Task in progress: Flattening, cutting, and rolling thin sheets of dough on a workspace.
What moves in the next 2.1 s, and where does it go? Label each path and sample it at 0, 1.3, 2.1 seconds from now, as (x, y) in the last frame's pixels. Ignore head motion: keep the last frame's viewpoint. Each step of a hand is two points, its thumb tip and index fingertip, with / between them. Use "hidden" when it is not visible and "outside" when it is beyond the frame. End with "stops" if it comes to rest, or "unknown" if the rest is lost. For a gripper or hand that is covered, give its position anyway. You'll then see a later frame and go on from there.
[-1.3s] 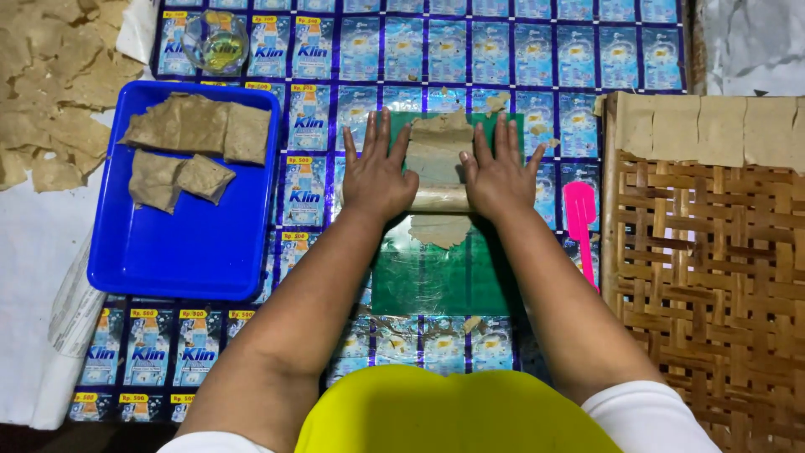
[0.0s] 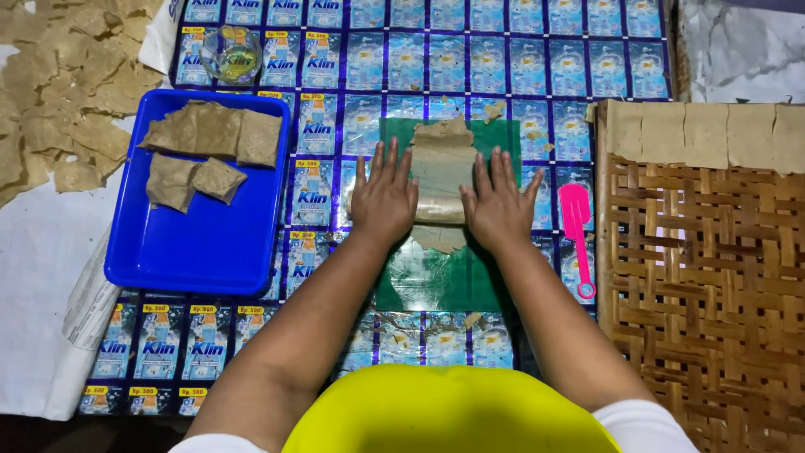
wooden rolling pin: (440, 210) (353, 191) (354, 192)
pink plastic spatula: (579, 237) (554, 243) (527, 180)
left hand: (415, 181)/(406, 148) (351, 245)/(322, 218) (364, 257)/(347, 226)
right hand: (464, 187)/(483, 153) (536, 244)/(570, 232) (502, 183)/(492, 174)

